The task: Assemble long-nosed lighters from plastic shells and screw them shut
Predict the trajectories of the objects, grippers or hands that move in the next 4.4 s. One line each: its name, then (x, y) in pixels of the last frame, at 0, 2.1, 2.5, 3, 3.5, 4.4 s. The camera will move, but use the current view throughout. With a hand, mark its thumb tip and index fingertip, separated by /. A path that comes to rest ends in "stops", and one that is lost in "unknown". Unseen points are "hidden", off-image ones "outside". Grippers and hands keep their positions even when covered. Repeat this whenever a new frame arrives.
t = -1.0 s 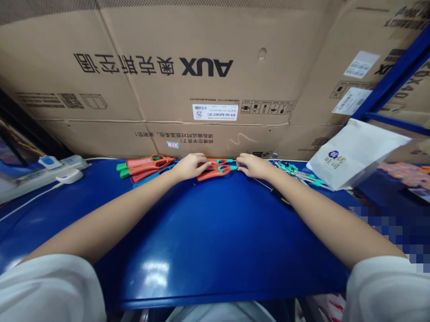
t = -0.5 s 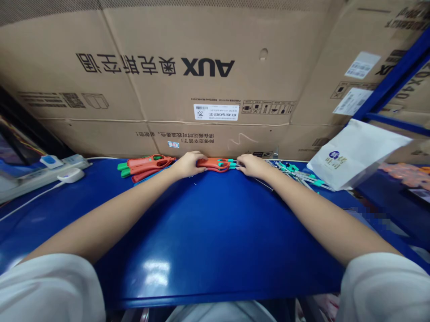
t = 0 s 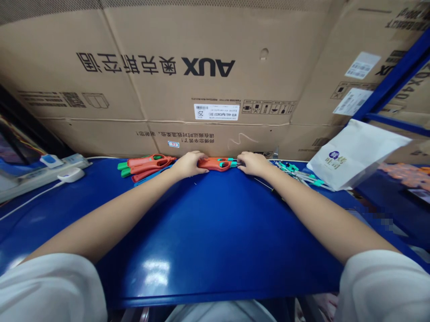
orange lighter shell base half: hidden hidden (222, 211) (225, 211) (225, 200) (226, 230)
right hand: (238, 168)/(237, 162) (244, 197)/(237, 195) (247, 193)/(240, 189) (235, 223)/(234, 209) (242, 195)/(238, 195) (240, 221)/(238, 216)

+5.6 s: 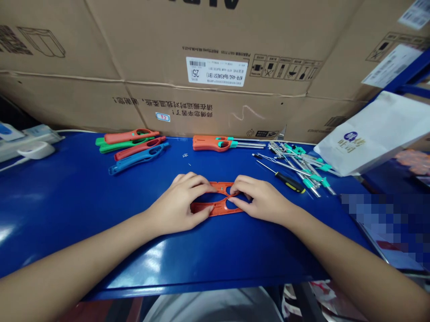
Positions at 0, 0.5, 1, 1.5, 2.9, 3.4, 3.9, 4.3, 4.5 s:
orange lighter shell base half: (219, 208) (222, 202) (213, 199) stops
orange lighter shell cover half: (220, 188) (212, 179) stops
metal nozzle tube with wires and green tip: hidden (283, 164) (282, 160) (266, 157) (245, 190) (244, 189) (245, 192) (246, 200) (246, 201)
left hand: (209, 207)/(218, 195) (216, 212)/(229, 196) (211, 206)/(219, 193) (210, 205)/(218, 193) (208, 186)/(215, 185) (211, 189)/(214, 186) (210, 192)/(216, 187) (208, 197)/(216, 195) (208, 197)/(215, 195)
right hand: (232, 200)/(233, 198) (247, 177)/(241, 170) (285, 164)/(286, 164) (267, 162)/(267, 162) (243, 196)/(242, 197) (243, 196)/(232, 194) (243, 196)/(238, 198) (244, 204)/(237, 206) (244, 206)/(237, 209)

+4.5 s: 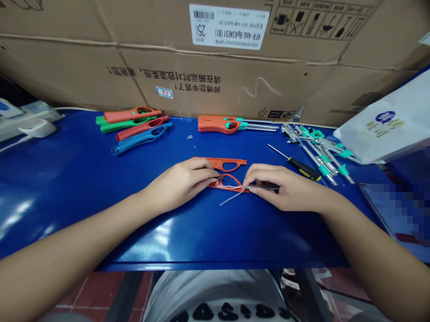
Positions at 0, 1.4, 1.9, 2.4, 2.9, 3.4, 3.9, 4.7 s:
right hand: (253, 191)/(245, 194) (249, 189)/(250, 190) (248, 185)/(251, 190) (247, 184)/(256, 186) (228, 183)/(224, 181) (228, 183)/(221, 187) (228, 184)/(221, 188) (231, 186)/(227, 188)

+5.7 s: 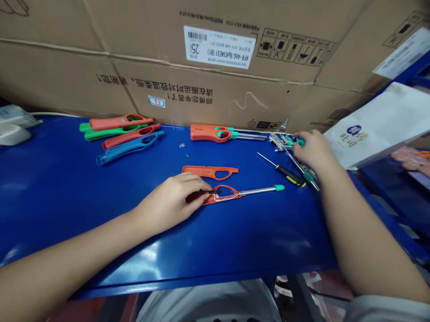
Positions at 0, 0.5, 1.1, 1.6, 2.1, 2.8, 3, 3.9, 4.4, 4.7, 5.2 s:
metal nozzle tube with wires and green tip: (254, 191) (254, 191) (254, 191) (254, 191) (254, 191) (254, 191) (254, 191) (254, 191) (254, 191) (245, 191) (239, 196)
small green plastic trigger: hidden (297, 143) (297, 140) (233, 175) (222, 186) (232, 189) (225, 190) (220, 191) (218, 192) (217, 197) (218, 201)
left hand: (207, 195)/(213, 193) (208, 194)/(213, 194) (207, 195)/(214, 194) (214, 194)/(218, 188) (215, 204)/(216, 199) (212, 201)/(212, 202) (212, 201)/(212, 201) (212, 201)/(215, 188) (214, 201)/(216, 190) (214, 204)/(217, 193) (213, 199)/(217, 196)
right hand: (295, 145)/(292, 138) (288, 142)/(283, 137) (285, 138)/(281, 135) (228, 179)/(235, 172) (225, 190)/(232, 190) (240, 188)/(242, 192) (235, 189)/(235, 192) (230, 193)/(229, 199) (231, 195)/(226, 200) (227, 200)/(226, 205) (233, 209)/(230, 206)

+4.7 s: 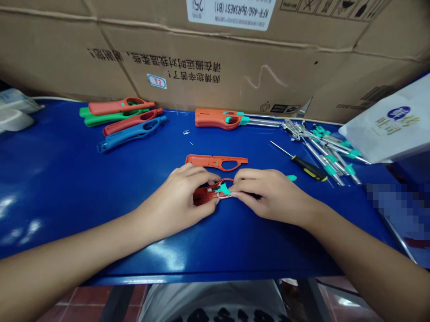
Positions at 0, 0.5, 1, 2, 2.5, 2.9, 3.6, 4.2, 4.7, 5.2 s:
metal nozzle tube with wires and green tip: (258, 186) (251, 192) stops
right hand: (235, 193)/(233, 199) (241, 204)/(238, 200) (242, 194)/(239, 198) (241, 198)/(243, 199) (237, 200)/(244, 200) (237, 203)/(241, 203) (238, 202)/(243, 206) (239, 199)/(245, 203) (241, 195)/(237, 196) (243, 192)/(237, 191)

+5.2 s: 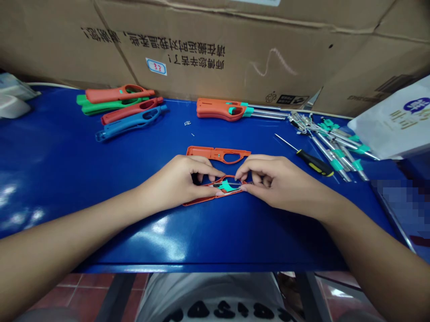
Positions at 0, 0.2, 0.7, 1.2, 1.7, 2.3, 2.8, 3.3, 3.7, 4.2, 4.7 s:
orange lighter shell base half: (215, 192) (215, 192) (216, 191) (215, 189) (218, 188) (217, 187) (217, 185) (218, 184) (218, 182) stops
metal nozzle tube with wires and green tip: (257, 185) (257, 185) (257, 185) (258, 185) (260, 187) (262, 187) (262, 188) (263, 186) stops
small green plastic trigger: (227, 186) (227, 186) (228, 186) (228, 186) (228, 184) (228, 184) (227, 182) (228, 181) (228, 179) stops
left hand: (221, 192)/(228, 178) (221, 193)/(227, 179) (220, 192)/(228, 177) (220, 192)/(229, 171) (217, 192)/(228, 178) (219, 192)/(230, 184) (218, 188)/(231, 177) (219, 186)/(233, 176) stops
right hand: (245, 185)/(239, 184) (245, 185)/(244, 186) (246, 183)/(241, 185) (247, 183)/(242, 186) (249, 184)/(257, 187) (249, 186)/(258, 186) (249, 188)/(260, 183) (248, 185)/(260, 181) (247, 176)/(256, 179) (243, 184)/(249, 183) (245, 181)/(250, 185)

